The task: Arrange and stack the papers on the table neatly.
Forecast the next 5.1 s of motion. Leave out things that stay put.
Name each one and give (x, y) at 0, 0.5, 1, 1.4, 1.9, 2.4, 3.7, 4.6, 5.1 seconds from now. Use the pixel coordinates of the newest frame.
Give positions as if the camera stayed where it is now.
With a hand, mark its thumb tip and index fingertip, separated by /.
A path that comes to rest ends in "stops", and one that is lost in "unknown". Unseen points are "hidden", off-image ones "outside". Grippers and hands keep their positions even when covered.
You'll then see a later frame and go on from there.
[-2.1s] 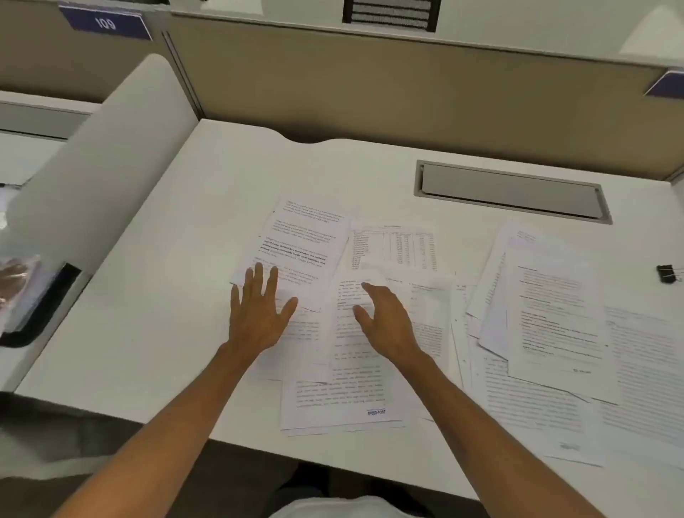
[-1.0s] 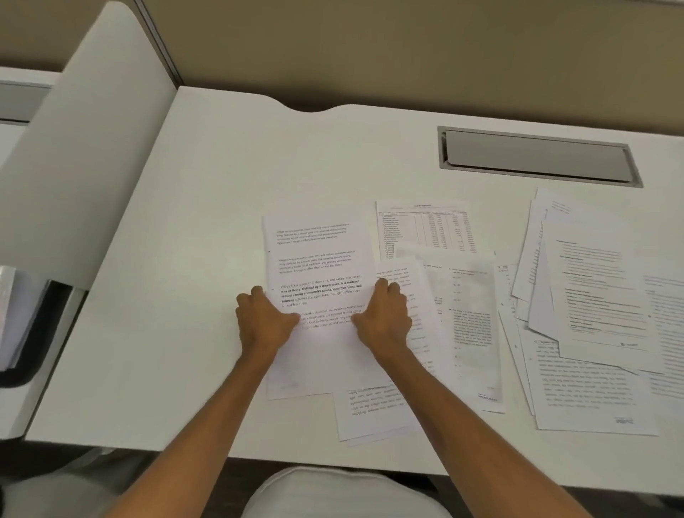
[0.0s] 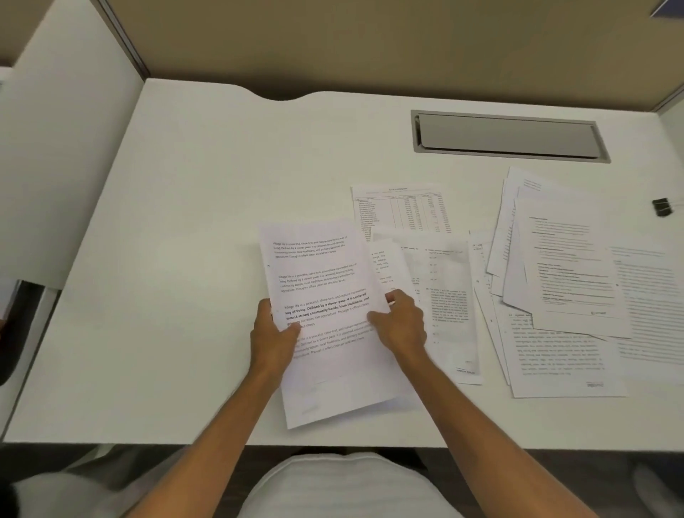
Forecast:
stack of printed papers: (326, 315) (358, 331) (368, 324) (399, 303) (430, 304) (433, 301) (413, 250) (451, 192) (447, 213)
left hand: (294, 327)/(286, 307) (325, 350)/(320, 328) (332, 335)/(329, 318) (348, 306)/(345, 288) (386, 305)/(382, 298) (389, 302)/(384, 288) (380, 257)/(367, 250) (392, 222)/(395, 199) (398, 231)/(391, 197)
right hand: (372, 312)/(383, 301) (408, 333)/(419, 320) (406, 334)/(421, 319) (442, 312)/(446, 305) (467, 317)/(482, 311) (471, 315)/(479, 297) (444, 255)/(458, 238) (486, 220)/(485, 204) (477, 226)/(481, 207)

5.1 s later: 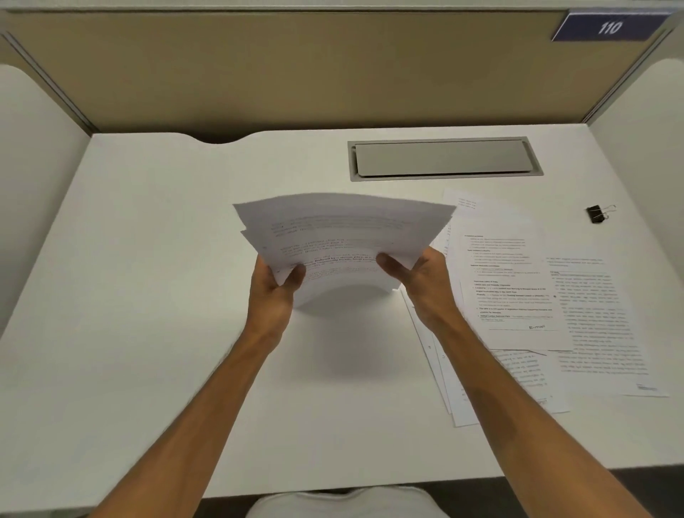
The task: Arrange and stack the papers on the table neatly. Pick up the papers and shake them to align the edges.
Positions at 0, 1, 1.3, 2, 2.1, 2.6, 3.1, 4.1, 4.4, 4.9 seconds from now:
stack of printed papers: (342, 248) (347, 259) (347, 263) (374, 288) (383, 292) (444, 307) (509, 309) (512, 281) (508, 283) (499, 285)
left hand: (305, 267)/(292, 236) (311, 267)/(310, 253) (313, 269)/(312, 260) (341, 301)/(333, 282) (351, 306)/(341, 285) (386, 303)/(388, 291) (452, 293)/(455, 289) (469, 272)/(457, 267) (468, 274)/(457, 268) (466, 279)/(436, 262)
right hand: (379, 257)/(385, 236) (379, 267)/(386, 244) (381, 273)/(385, 252) (429, 292)/(424, 273) (439, 295)/(433, 273) (504, 312)/(499, 292) (564, 314)/(568, 308) (554, 284)/(558, 278) (548, 284)/(557, 276) (538, 284)/(546, 282)

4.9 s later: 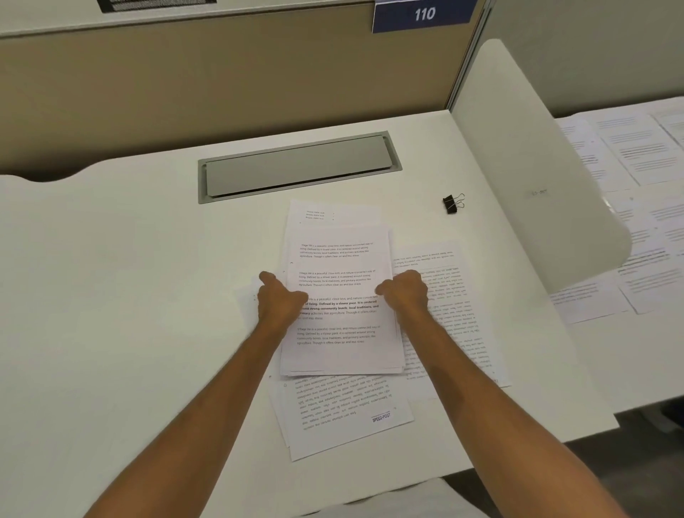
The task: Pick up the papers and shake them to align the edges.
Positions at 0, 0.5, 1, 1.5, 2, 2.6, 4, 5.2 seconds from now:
stack of printed papers: (342, 297) (338, 302) (340, 301) (338, 304) (333, 254) (320, 241) (315, 269) (318, 348)
left hand: (304, 297)/(277, 282) (302, 308)/(297, 306) (303, 301)/(289, 293) (296, 309)/(302, 289) (277, 279)/(283, 253) (274, 276)/(268, 256) (270, 281)/(268, 269) (273, 356)/(265, 348)
right hand: (379, 291)/(395, 284) (378, 297)/(386, 291) (382, 289)/(393, 283) (376, 295)/(378, 277) (374, 278)/(372, 247) (364, 260)/(365, 240) (365, 262)/(360, 245) (358, 323)/(371, 300)

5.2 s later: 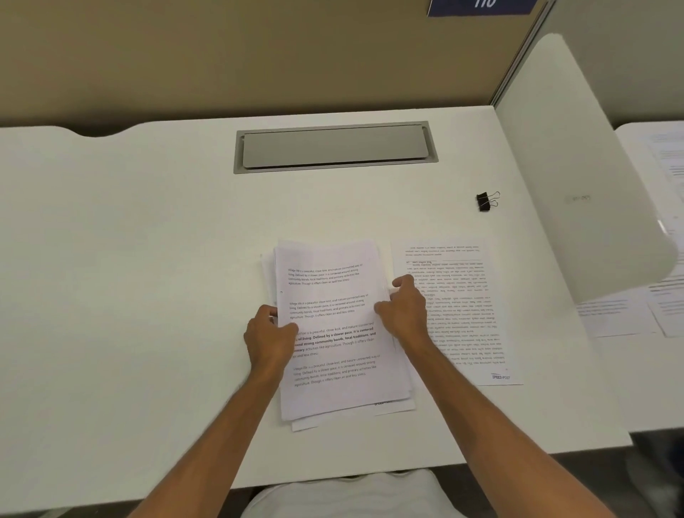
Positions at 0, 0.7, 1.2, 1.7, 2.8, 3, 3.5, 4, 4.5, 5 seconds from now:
stack of printed papers: (337, 326) (333, 334) (322, 321) (336, 308) (460, 309) (459, 309) (455, 309) (442, 289) (381, 237) (357, 262)
left hand: (292, 327)/(285, 318) (293, 320)/(291, 311) (280, 303)/(281, 281) (291, 288)/(292, 264) (418, 307)/(420, 300) (416, 304)/(415, 300) (424, 308)/(416, 294) (402, 298)/(403, 269) (335, 276)/(336, 251) (330, 287)/(308, 261)
right hand: (378, 306)/(394, 286) (370, 301)/(387, 299) (372, 305)/(384, 299) (390, 314)/(387, 296) (511, 306)/(509, 291) (507, 303)/(510, 295) (503, 307)/(510, 295) (491, 292)/(492, 275) (436, 251)/(427, 245) (403, 274)/(406, 244)

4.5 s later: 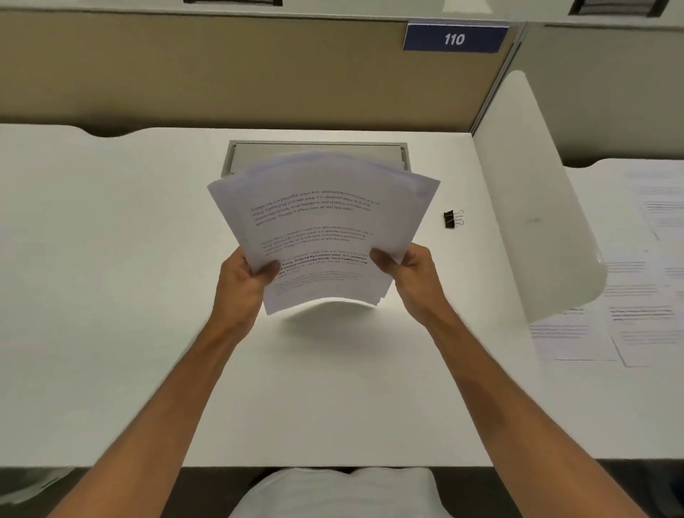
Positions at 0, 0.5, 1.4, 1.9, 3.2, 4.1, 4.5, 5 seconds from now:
stack of printed papers: (324, 235) (300, 257) (291, 259) (290, 255) (297, 252) (291, 256) (259, 219) (284, 225)
left hand: (279, 268)/(279, 244) (272, 277)/(256, 252) (243, 232)/(227, 219) (210, 209)/(225, 224) (257, 253)/(253, 239) (253, 250)/(246, 239) (217, 234)/(208, 221) (224, 253)/(217, 227)
right hand: (374, 252)/(368, 247) (340, 271)/(349, 245) (337, 238)/(355, 220) (359, 203)/(360, 227) (337, 253)/(340, 235) (328, 262)/(334, 237) (351, 277)/(353, 261) (359, 257)/(363, 234)

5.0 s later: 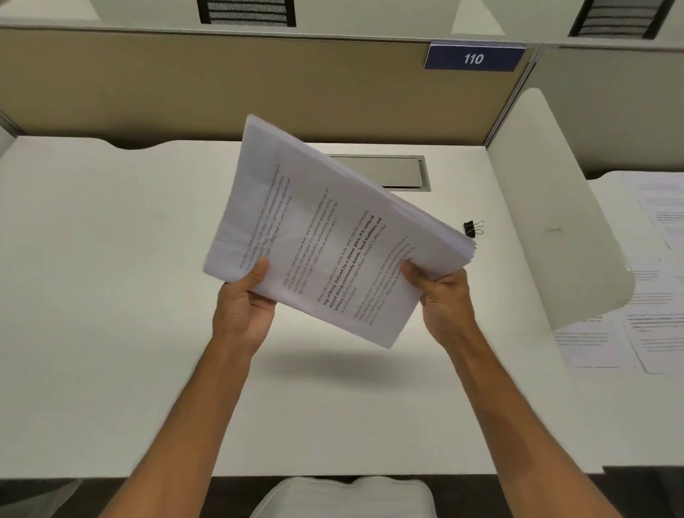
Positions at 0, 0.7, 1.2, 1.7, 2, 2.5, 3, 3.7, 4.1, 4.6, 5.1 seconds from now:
stack of printed papers: (329, 235) (335, 277) (335, 285) (334, 280) (335, 278) (336, 279) (333, 276) (333, 280) (333, 282) (333, 288) (331, 290)
left hand: (269, 262)/(261, 237) (268, 296)/(267, 278) (271, 292)/(264, 277) (259, 260)/(260, 270) (253, 256)/(257, 266) (256, 277)/(254, 271) (253, 277)/(251, 274) (248, 287)/(248, 284) (246, 287)/(252, 284) (247, 294)/(251, 300) (243, 296)/(246, 301)
right hand: (403, 266)/(408, 244) (399, 278)/(397, 262) (393, 288)/(395, 272) (408, 260)/(408, 260) (413, 251)/(407, 257) (407, 274)/(411, 260) (408, 280)/(409, 265) (406, 282)/(406, 266) (404, 282)/(406, 265) (405, 287)/(406, 272) (403, 292)/(405, 276)

